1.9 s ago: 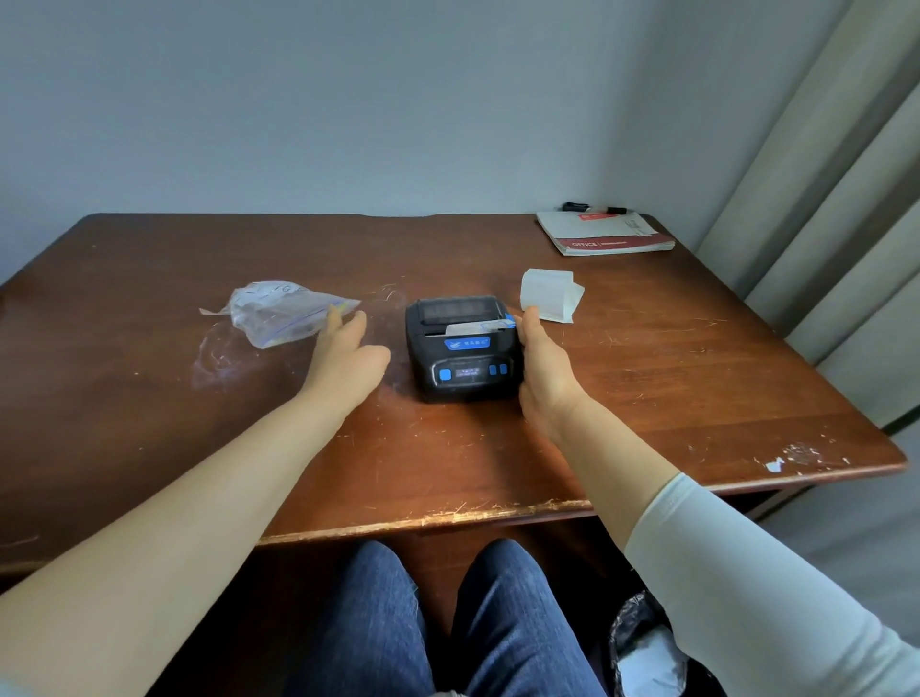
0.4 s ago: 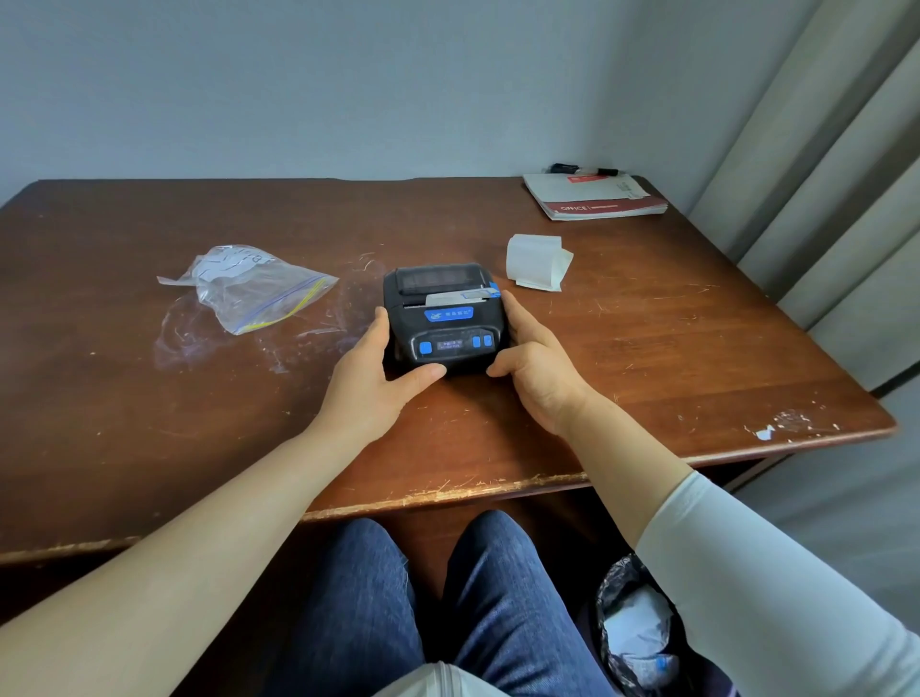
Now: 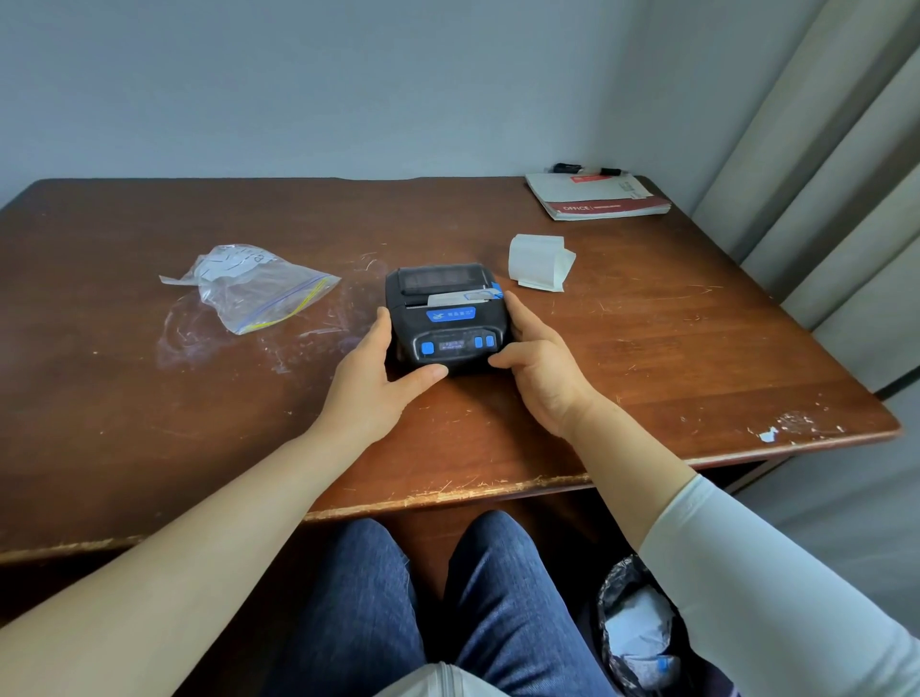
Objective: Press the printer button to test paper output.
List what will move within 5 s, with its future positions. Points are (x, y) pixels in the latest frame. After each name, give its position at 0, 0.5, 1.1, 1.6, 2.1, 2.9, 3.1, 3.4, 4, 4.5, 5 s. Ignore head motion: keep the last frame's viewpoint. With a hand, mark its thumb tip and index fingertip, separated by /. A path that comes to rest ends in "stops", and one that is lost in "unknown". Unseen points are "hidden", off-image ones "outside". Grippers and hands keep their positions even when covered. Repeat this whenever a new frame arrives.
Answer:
left hand: (441, 364)/(393, 293) (441, 363)/(391, 295) (442, 364)/(393, 296) (442, 363)/(396, 293) (430, 357)/(418, 300) (442, 367)/(399, 296) (442, 366)/(399, 294) (443, 364)/(401, 295) (442, 364)/(391, 295) (441, 363)/(393, 293) (441, 364)/(407, 296)
right hand: (490, 369)/(485, 297) (487, 342)/(494, 295) (487, 342)/(500, 297) (501, 354)/(492, 296) stops

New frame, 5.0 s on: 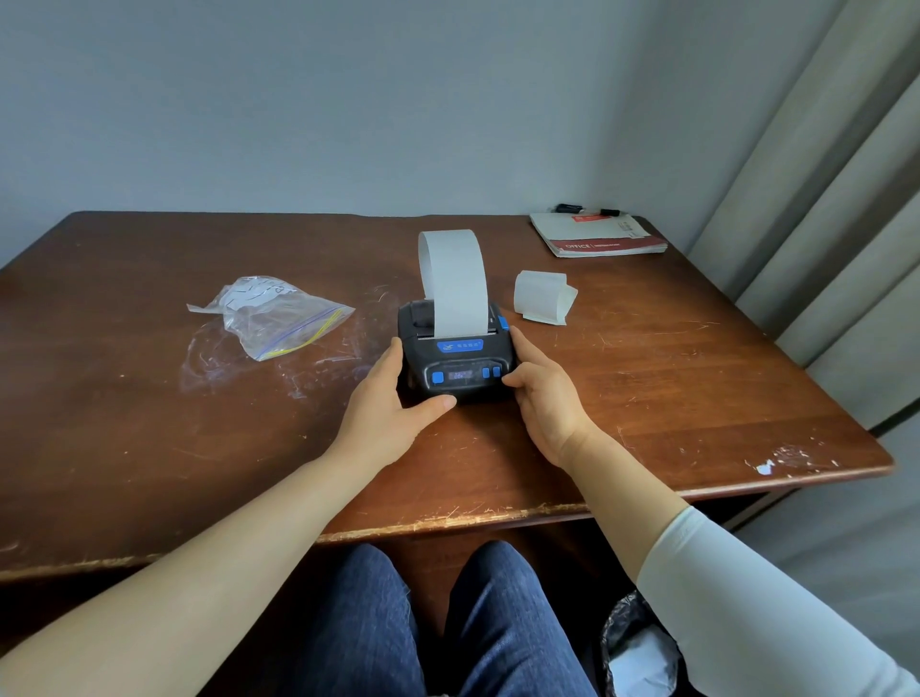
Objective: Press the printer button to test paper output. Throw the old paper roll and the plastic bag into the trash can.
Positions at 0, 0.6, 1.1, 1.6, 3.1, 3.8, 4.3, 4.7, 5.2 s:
clear plastic zip bag: (276, 316) (276, 316) (276, 316) (276, 316) (556, 347) (637, 406) (642, 396) (690, 393) (849, 449)
flattened old white paper roll: (543, 296) (543, 296) (543, 296) (543, 296) (638, 268) (693, 311) (670, 364) (701, 402) (848, 477)
left hand: (451, 393)/(419, 328) (450, 393)/(403, 326) (446, 395)/(404, 328) (339, 348)/(338, 297) (576, 322)/(582, 317) (632, 377)/(642, 384) (642, 385)/(651, 356) (706, 368)/(694, 341) (840, 409)/(856, 420)
right hand: (508, 381)/(491, 322) (517, 367)/(500, 315) (512, 349)/(498, 309) (537, 326)/(537, 292) (654, 279)/(658, 275) (694, 315)/(707, 306) (651, 375)/(662, 363) (710, 397)/(694, 368) (802, 452)/(816, 404)

